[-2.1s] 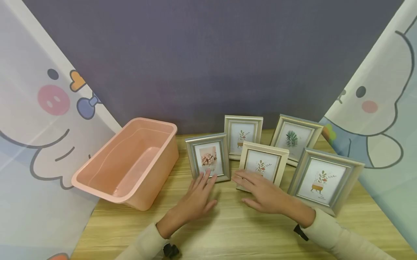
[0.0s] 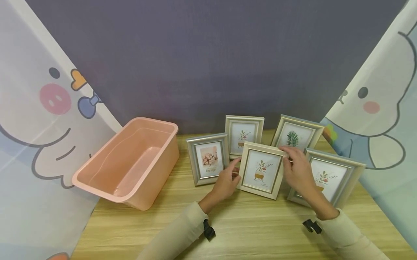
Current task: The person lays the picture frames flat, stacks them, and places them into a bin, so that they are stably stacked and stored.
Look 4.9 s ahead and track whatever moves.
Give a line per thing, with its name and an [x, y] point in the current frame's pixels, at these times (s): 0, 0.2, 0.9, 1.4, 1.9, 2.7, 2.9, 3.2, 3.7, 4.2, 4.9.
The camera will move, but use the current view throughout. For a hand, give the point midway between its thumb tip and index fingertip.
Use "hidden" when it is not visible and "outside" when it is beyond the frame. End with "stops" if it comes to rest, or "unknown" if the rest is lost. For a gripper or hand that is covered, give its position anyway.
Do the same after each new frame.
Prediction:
cream picture frame with potted plant print: [262, 170] [262, 170] [262, 170] [266, 169] [261, 174] [244, 179] [242, 183] [239, 185] [239, 187] stops
left hand: [242, 169] [242, 169] [242, 169] [244, 169] [240, 170] [232, 171] [231, 173] [231, 175] [230, 177] [231, 179] [227, 177]
right hand: [287, 153] [287, 153] [288, 152] [294, 151] [294, 163] [278, 184] [274, 191] [270, 194] [272, 182] [265, 181] [268, 182]

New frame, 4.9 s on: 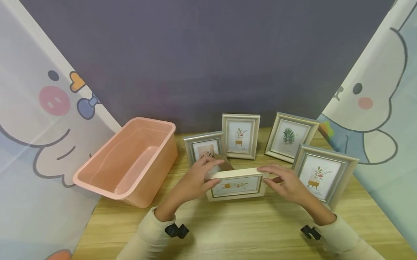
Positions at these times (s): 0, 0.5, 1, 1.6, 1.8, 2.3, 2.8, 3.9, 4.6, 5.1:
cream picture frame with potted plant print: [235, 186] [234, 187] [235, 188] [235, 182] [235, 181] [235, 182] [232, 183] [231, 202] [230, 209] [229, 210]
left hand: [223, 174] [208, 173] [205, 170] [206, 166] [206, 166] [208, 177] [205, 176] [206, 185] [206, 192] [205, 195]
right hand: [263, 178] [262, 179] [263, 179] [264, 177] [264, 177] [264, 177] [260, 176] [253, 185] [251, 190] [249, 192]

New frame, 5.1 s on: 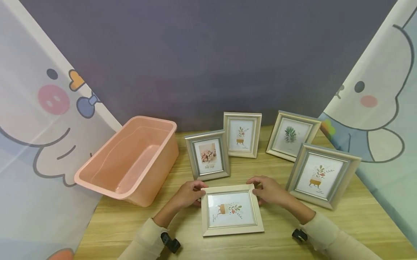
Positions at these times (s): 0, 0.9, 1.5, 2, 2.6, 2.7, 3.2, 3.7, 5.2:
left hand: [207, 194] [206, 195] [201, 194] [187, 176] [190, 170] [191, 169] [190, 170] [191, 169] [192, 159]
right hand: [251, 191] [250, 193] [251, 189] [246, 168] [228, 135] [224, 133] [218, 134] [218, 134] [234, 132]

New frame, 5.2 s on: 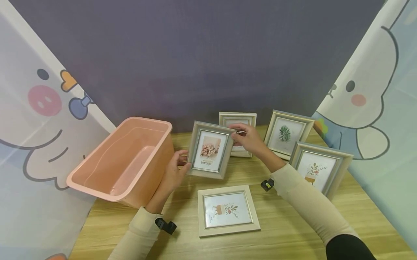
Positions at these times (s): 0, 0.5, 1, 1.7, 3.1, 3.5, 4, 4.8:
left hand: [188, 160] [190, 157] [191, 153] [196, 146] stops
right hand: [230, 131] [236, 137] [239, 146] [241, 158] [240, 146] [235, 143] [235, 145] [241, 143]

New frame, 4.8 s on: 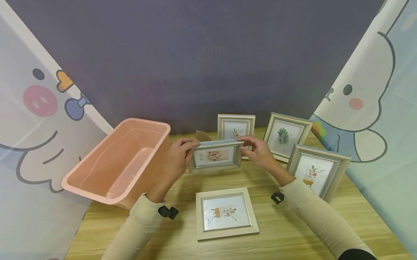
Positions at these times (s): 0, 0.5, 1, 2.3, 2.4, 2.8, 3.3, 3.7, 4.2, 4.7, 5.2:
silver picture frame with pink flower print: [215, 156] [218, 156] [219, 159] [219, 160] [219, 160] [220, 159] [221, 159] [222, 161] [223, 171] [223, 185] [223, 196]
left hand: [195, 147] [191, 145] [191, 142] [191, 144] [191, 144] [192, 145] [193, 151] [195, 152] [195, 154] [194, 168] [195, 180]
right hand: [240, 145] [244, 146] [246, 148] [246, 150] [246, 150] [246, 149] [247, 149] [248, 148] [247, 151] [244, 163] [243, 176]

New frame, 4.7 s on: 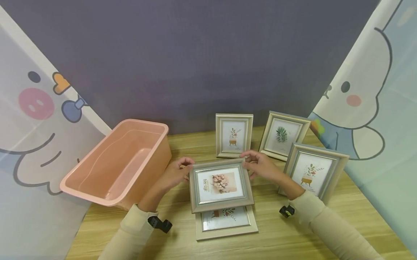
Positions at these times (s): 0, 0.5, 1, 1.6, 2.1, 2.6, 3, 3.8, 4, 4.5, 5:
silver picture frame with pink flower print: [220, 185] [221, 196] [223, 205] [224, 208] stops
left hand: [192, 168] [193, 180] [195, 187] [196, 192] [197, 193] [197, 193] [205, 177] [249, 180] [259, 181] [277, 178] [288, 173]
right hand: [242, 163] [241, 175] [241, 183] [242, 187] [242, 189] [243, 188] [250, 177] [280, 156] [294, 149] [323, 141] [323, 153]

